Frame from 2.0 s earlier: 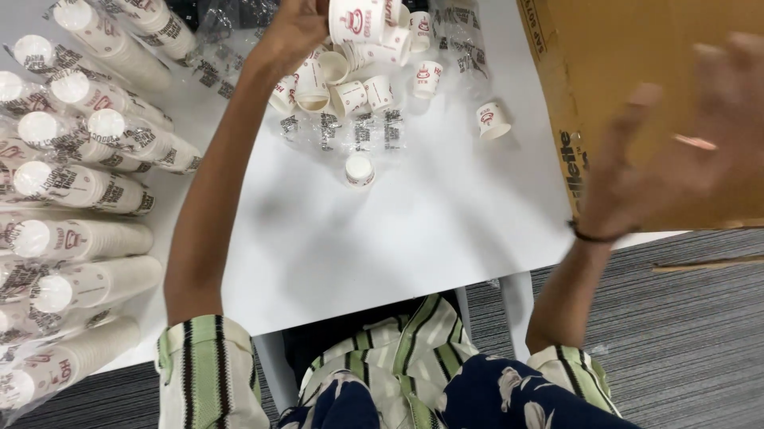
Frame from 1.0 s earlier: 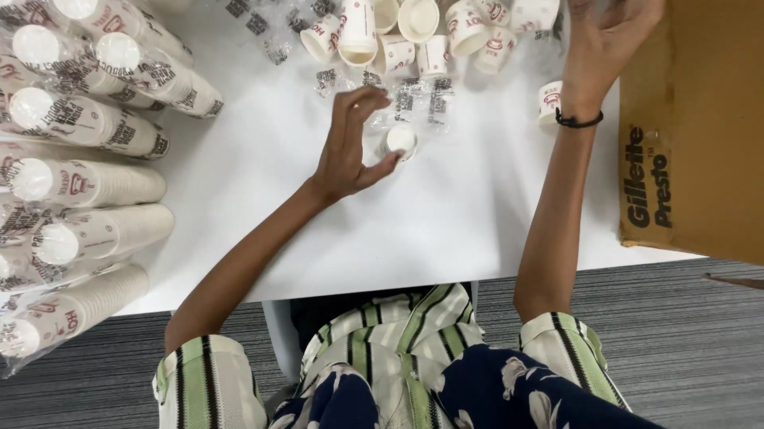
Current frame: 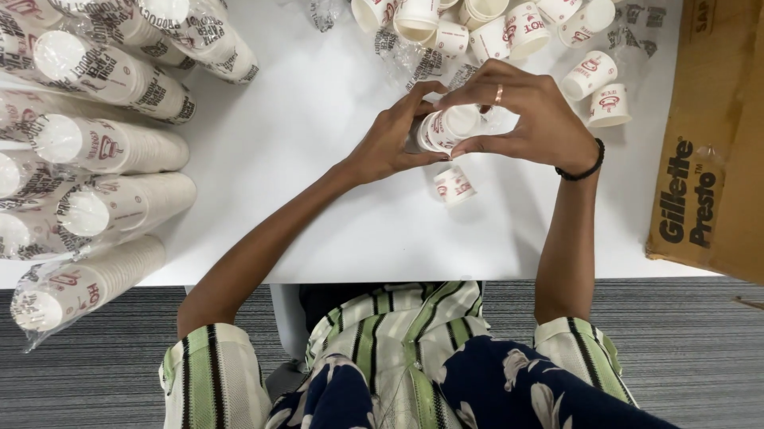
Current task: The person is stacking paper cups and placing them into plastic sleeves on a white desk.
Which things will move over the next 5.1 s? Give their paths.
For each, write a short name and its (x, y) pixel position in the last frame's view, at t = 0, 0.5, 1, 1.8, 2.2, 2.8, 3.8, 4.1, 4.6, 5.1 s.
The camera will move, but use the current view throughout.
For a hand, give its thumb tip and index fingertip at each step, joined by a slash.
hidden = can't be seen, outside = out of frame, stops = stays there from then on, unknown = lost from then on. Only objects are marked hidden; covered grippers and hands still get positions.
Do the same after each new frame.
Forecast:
tall stack of paper cups: (439, 131) (445, 128) (451, 139) (451, 161) (455, 159) (453, 155) (457, 157) (450, 158) (459, 157) (456, 156)
white paper cup with red print: (454, 186) (454, 186) (519, 185) (461, 160) hidden hidden hidden hidden hidden hidden
white paper cup with red print: (590, 74) (590, 74) (590, 74) (590, 74) (590, 74) (540, 87) hidden hidden hidden hidden
white paper cup with red print: (609, 105) (609, 105) (609, 105) (609, 105) (609, 105) (609, 105) (615, 99) (497, 144) hidden hidden
white paper cup with red print: (489, 42) (489, 42) (489, 42) (489, 42) (489, 42) (489, 42) (489, 42) (489, 42) (489, 42) (514, 83)
left hand: (448, 162)/(441, 85) (452, 159)/(449, 100) (457, 174)/(449, 118) (458, 190)/(463, 138) (457, 194)/(460, 133) (461, 189)/(461, 136) (465, 187)/(467, 132) (461, 190)/(465, 138) stops
right hand: (453, 154)/(449, 96) (404, 209)/(439, 177) (486, 197)/(528, 166) (461, 184)/(471, 133) (484, 162)/(491, 105) (529, 100)/(559, 67) (596, 98)/(622, 80) (514, 152)/(531, 136) (512, 54)/(527, 38) (511, 86)/(526, 59)

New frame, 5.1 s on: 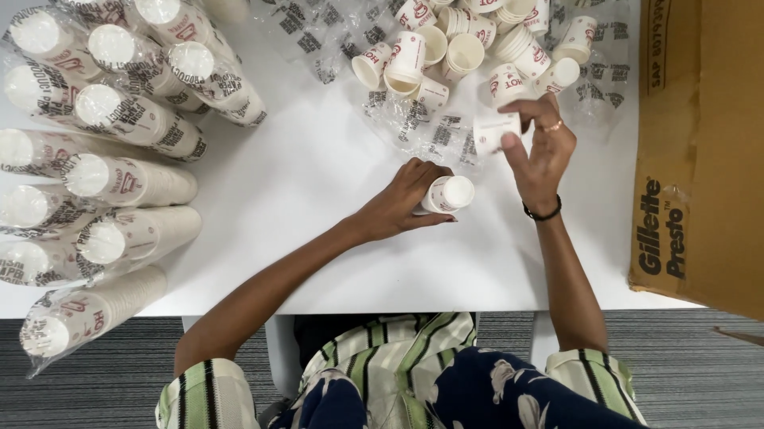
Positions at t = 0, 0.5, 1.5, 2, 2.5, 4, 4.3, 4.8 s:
white paper cup with red print: (497, 132) (461, 196) hidden hidden hidden hidden hidden hidden
white paper cup with red print: (557, 76) (557, 76) (526, 150) (462, 191) hidden hidden hidden hidden
white paper cup printed HOT: (506, 83) (506, 83) (506, 83) (506, 83) (506, 83) (460, 197) hidden hidden
white paper cup with red print: hidden hidden hidden hidden hidden (474, 92) (474, 92) (501, 156)
right hand: (495, 135)/(506, 113) (452, 196)/(461, 168) (545, 151)/(560, 135) (462, 205)/(465, 176) (502, 101)/(515, 96) (466, 223)/(458, 199) (480, 116)/(483, 91) (487, 160)/(487, 129)

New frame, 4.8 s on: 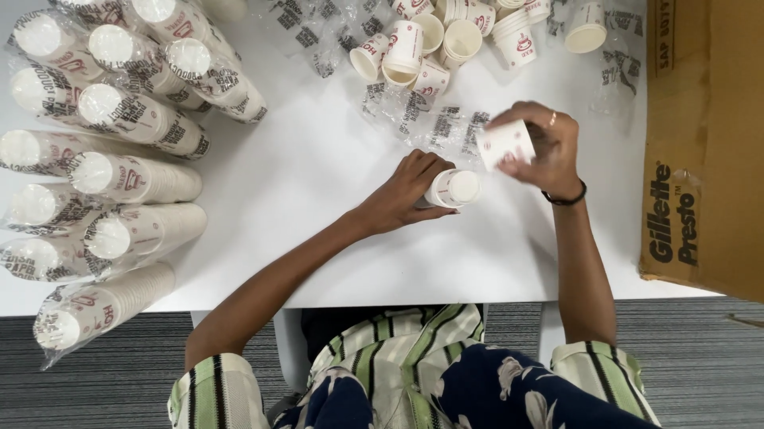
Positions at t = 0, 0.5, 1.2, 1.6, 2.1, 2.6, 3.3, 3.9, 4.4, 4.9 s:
tall stack of paper cups: (451, 188) (453, 187) (455, 187) (450, 187) (458, 189) (460, 190) (453, 189) (447, 189) (449, 202) (465, 214)
white paper cup with red print: (505, 145) (473, 183) hidden hidden hidden hidden hidden hidden hidden hidden
white paper cup with red print: (431, 79) (431, 79) (425, 85) (503, 183) (470, 186) hidden hidden hidden hidden hidden
short stack of paper cups: (402, 51) (402, 51) (402, 51) (402, 51) (402, 51) (403, 57) (490, 187) hidden hidden hidden
left hand: (454, 216)/(452, 169) (453, 217)/(451, 170) (453, 217)/(453, 169) (450, 214)/(450, 171) (452, 217)/(453, 170) (454, 221)/(453, 175) (449, 217)/(450, 171) (424, 212)/(420, 165) (428, 227)/(413, 181) (417, 233)/(419, 223)
right hand: (491, 150)/(491, 119) (469, 210)/(458, 167) (423, 101)/(428, 66) (499, 187)/(500, 149) (455, 160)/(445, 123) (390, 59)/(413, 32) (482, 208)/(489, 156) (483, 212)/(485, 180) (447, 218)/(475, 189) (424, 236)/(433, 205)

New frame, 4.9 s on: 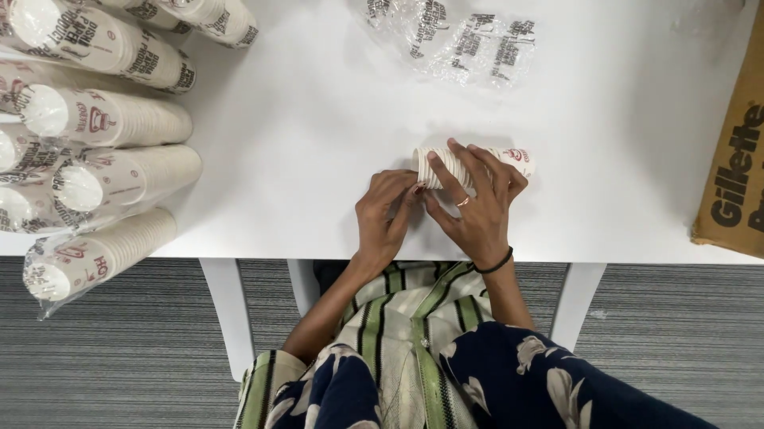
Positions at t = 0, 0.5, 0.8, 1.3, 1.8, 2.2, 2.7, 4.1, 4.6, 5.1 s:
left hand: (416, 189)/(419, 177) (404, 184)/(405, 178) (403, 183)/(402, 175) (426, 200)/(411, 177) (415, 196)/(406, 169) (435, 197)/(402, 154) (431, 192)/(396, 148) (425, 187)/(417, 157) (426, 187)/(428, 173) (447, 186)/(429, 174)
right hand: (425, 192)/(435, 156) (421, 195)/(430, 160) (427, 198)/(440, 156) (432, 194)/(443, 155) (436, 196)/(443, 154) (443, 195)/(446, 154) (441, 189)/(455, 148) (448, 188)/(467, 144) (462, 184)/(466, 148) (447, 179)/(464, 148)

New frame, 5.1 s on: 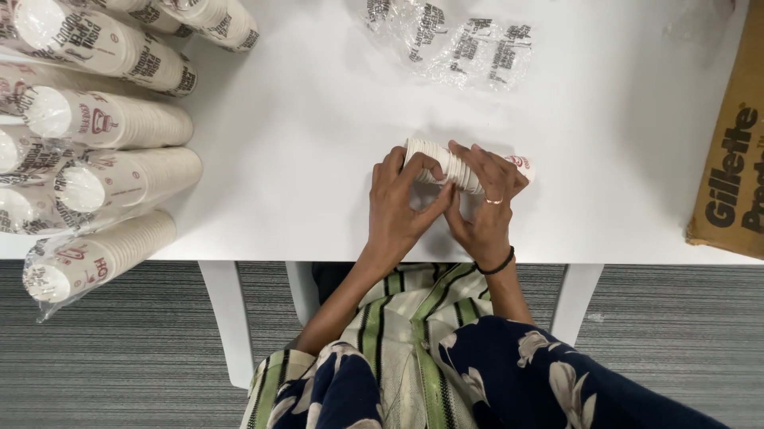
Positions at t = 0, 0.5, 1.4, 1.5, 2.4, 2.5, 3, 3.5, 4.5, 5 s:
tall stack of paper cups: (466, 167) (464, 170) (453, 165) (454, 165) (453, 162) (454, 161) stops
left hand: (453, 189)/(436, 177) (443, 191)/(426, 174) (439, 188)/(439, 165) (439, 188)/(438, 164) (447, 184)/(435, 162) (445, 184)/(432, 162) (435, 181)/(436, 154) (449, 190)/(442, 169) (440, 185)/(445, 170) (455, 184)/(442, 172)

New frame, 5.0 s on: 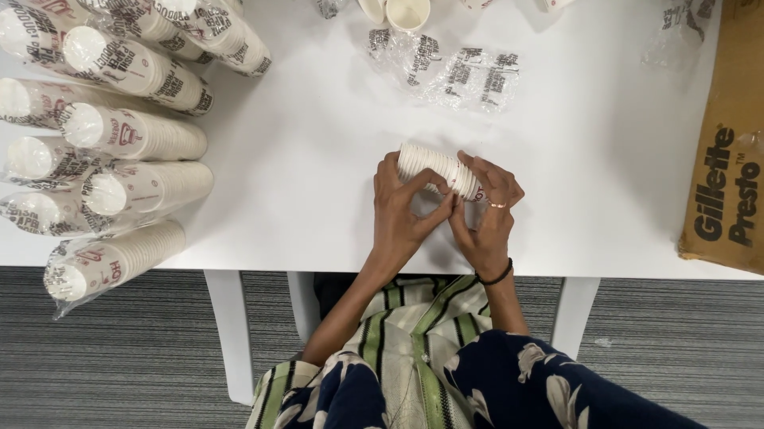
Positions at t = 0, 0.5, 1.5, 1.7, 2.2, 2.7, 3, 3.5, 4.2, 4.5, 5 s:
tall stack of paper cups: (451, 173) (449, 170) (446, 175) (446, 175) (458, 170) (422, 166) (423, 165) (431, 173) (443, 159) stops
white paper cup printed HOT: (372, 8) (372, 8) (372, 8) (372, 8) (372, 8) (372, 8) (376, 10) (380, 11) (513, 85) (553, 151) (470, 153)
left hand: (455, 199)/(442, 188) (445, 199)/(445, 181) (461, 201)/(443, 190) (455, 200)/(433, 189) (442, 185)/(426, 152) (362, 35)/outside outside (391, 32)/outside (465, 124)/(469, 54) (488, 174)/(502, 123) (384, 33)/outside
right hand: (456, 196)/(473, 162) (463, 196)/(476, 160) (456, 196)/(480, 160) (460, 194)/(490, 155) (453, 189)/(504, 149) (417, 188)/(458, 138) (418, 201)/(453, 143) (415, 196)/(439, 158) (435, 181)/(466, 141) (437, 183)/(473, 144) (443, 185)/(475, 148)

